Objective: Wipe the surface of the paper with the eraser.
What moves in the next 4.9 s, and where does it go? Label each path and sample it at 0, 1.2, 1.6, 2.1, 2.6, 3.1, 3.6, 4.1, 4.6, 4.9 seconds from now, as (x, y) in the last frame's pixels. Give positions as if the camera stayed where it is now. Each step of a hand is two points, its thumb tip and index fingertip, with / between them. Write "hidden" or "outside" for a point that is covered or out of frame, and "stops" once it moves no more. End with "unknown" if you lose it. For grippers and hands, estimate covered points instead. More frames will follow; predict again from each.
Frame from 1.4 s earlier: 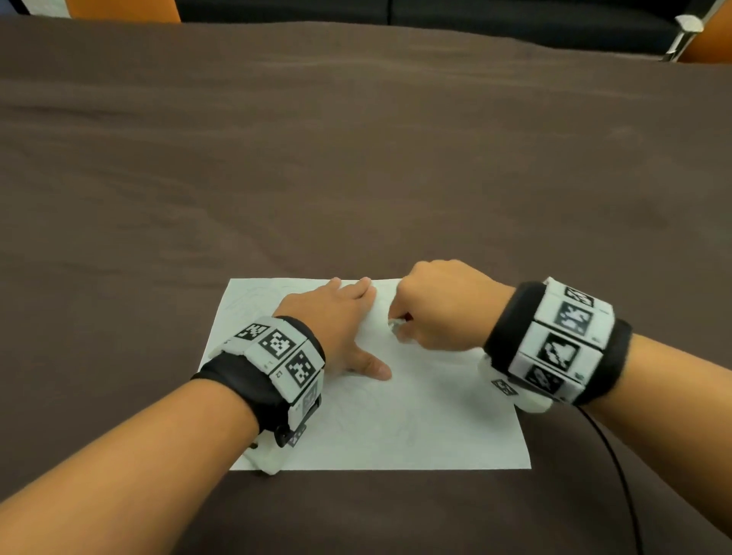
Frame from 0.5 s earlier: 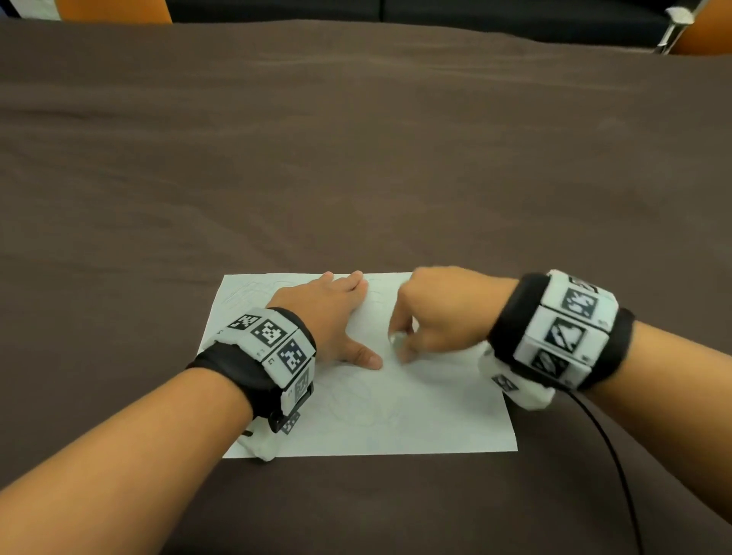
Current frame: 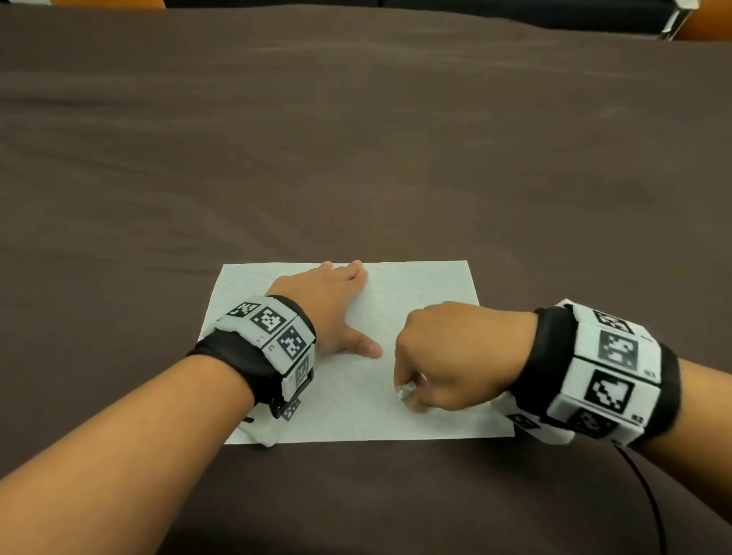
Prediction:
small white eraser: (406, 392) (400, 410) (396, 355) (402, 349) (397, 301) (377, 256) (371, 249) (372, 249) (380, 282) (373, 250)
right hand: (403, 392)/(419, 390) (398, 411)/(411, 409) (395, 351)/(423, 355) (402, 353)/(415, 352) (399, 317)/(400, 315) (382, 258)/(390, 269) (375, 253)/(380, 264) (374, 256)/(378, 264) (383, 295)/(389, 292) (376, 257)/(378, 269)

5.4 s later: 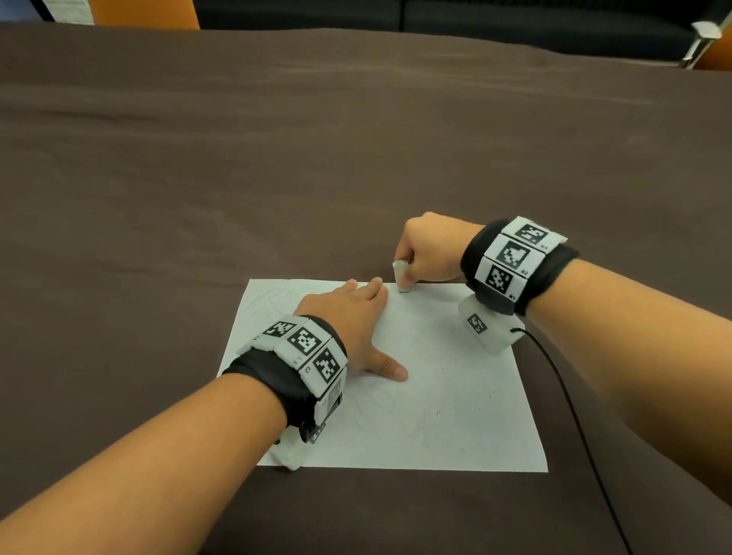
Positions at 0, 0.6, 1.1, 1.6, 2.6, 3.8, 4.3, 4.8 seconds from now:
small white eraser: (400, 272) (397, 282) (402, 303) (410, 339) (407, 322) (414, 374) (406, 386) (409, 378)
left hand: (407, 374)/(386, 282) (407, 375)/(387, 283) (408, 375)/(387, 285) (401, 384)/(388, 297) stops
right hand: (399, 284)/(400, 288) (400, 296)/(399, 296) (404, 318)/(408, 314) (414, 345)/(414, 348) (412, 333)/(414, 336) (416, 388)/(418, 385) (407, 397)/(406, 398) (409, 391)/(410, 385)

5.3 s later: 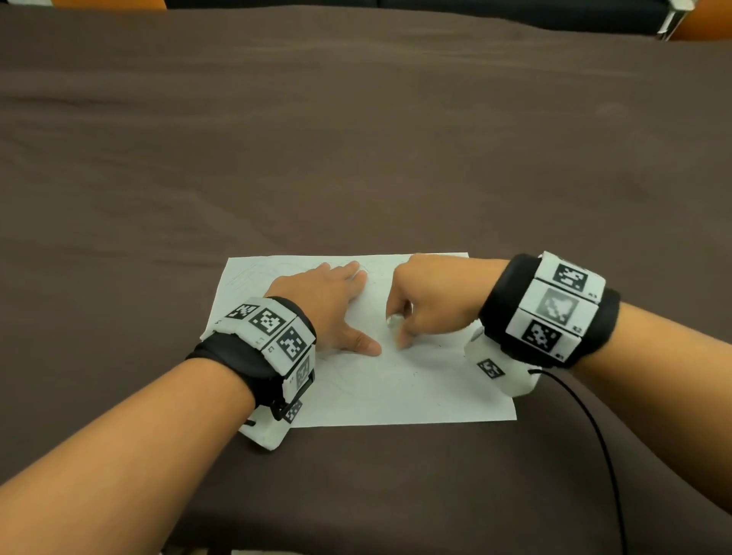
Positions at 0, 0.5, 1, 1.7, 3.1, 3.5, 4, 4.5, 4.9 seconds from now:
small white eraser: (395, 325) (399, 296) (395, 312) (392, 297) (363, 251) (368, 263) (371, 269) stops
right hand: (396, 340)/(397, 340) (402, 312)/(404, 314) (395, 330)/(396, 323) (398, 311)/(395, 313) (370, 257)/(374, 264) (370, 271)/(372, 273) (374, 280)/(377, 278) (371, 290)/(380, 286) (372, 283)/(376, 287)

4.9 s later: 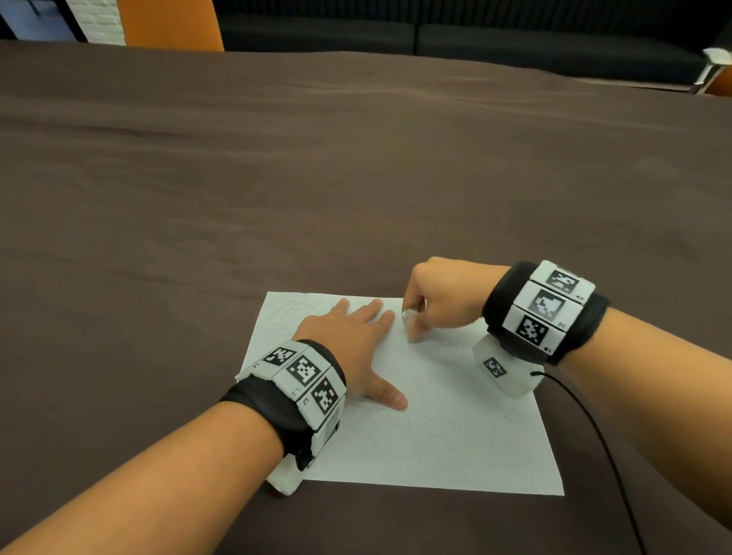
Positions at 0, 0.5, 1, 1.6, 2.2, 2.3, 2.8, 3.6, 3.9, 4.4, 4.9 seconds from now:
small white eraser: (408, 320) (407, 321) (410, 313) (414, 326) (417, 362) (418, 390) (414, 367) (426, 447) (419, 364) (430, 353) (424, 367)
right hand: (410, 330)/(413, 334) (411, 330)/(412, 336) (411, 323)/(410, 328) (417, 340)/(420, 343) (419, 376)/(422, 375) (420, 395)/(423, 398) (418, 378)/(415, 378) (436, 454)/(434, 453) (423, 377)/(420, 379) (431, 372)/(428, 369) (427, 383)/(426, 380)

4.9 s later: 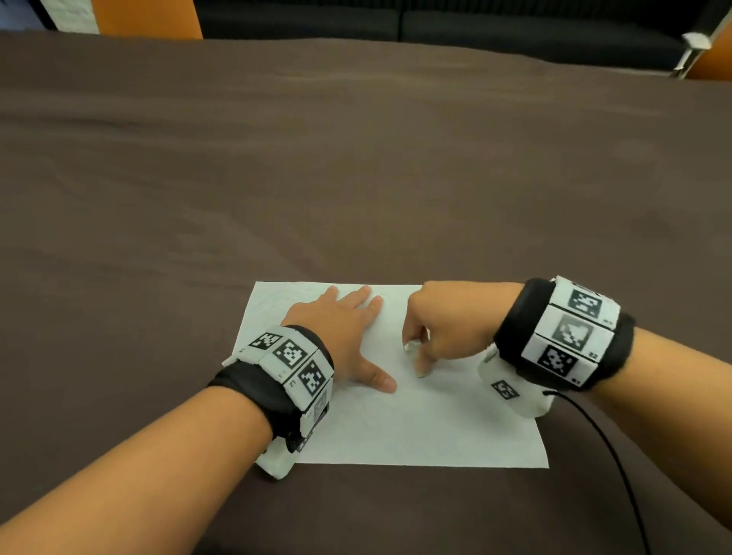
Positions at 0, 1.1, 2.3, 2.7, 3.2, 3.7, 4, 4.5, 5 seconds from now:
small white eraser: (413, 350) (384, 300) (398, 279) (392, 310) (393, 319) (396, 333) (396, 320) (398, 325) (407, 322)
right hand: (416, 366)/(415, 363) (387, 312)/(390, 312) (398, 293)/(399, 292) (393, 323)/(404, 321) (393, 334)/(400, 329) (395, 351)/(405, 344) (397, 337)/(403, 333) (400, 341)/(405, 340) (407, 335)/(410, 330)

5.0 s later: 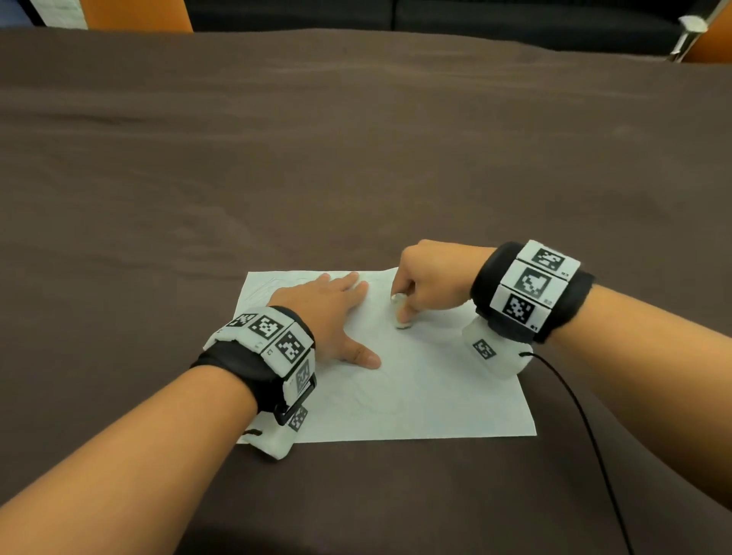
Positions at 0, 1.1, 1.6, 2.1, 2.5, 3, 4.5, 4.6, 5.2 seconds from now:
small white eraser: (398, 307) (397, 325) (393, 356) (401, 398) (397, 369) (395, 327) (386, 273) (379, 264) (374, 261)
right hand: (398, 320)/(401, 314) (398, 343)/(399, 340) (394, 370)/(395, 362) (400, 407)/(398, 404) (398, 379)/(393, 373) (396, 346)/(403, 341) (389, 283)/(392, 285) (382, 276)/(385, 278) (378, 271)/(380, 274)

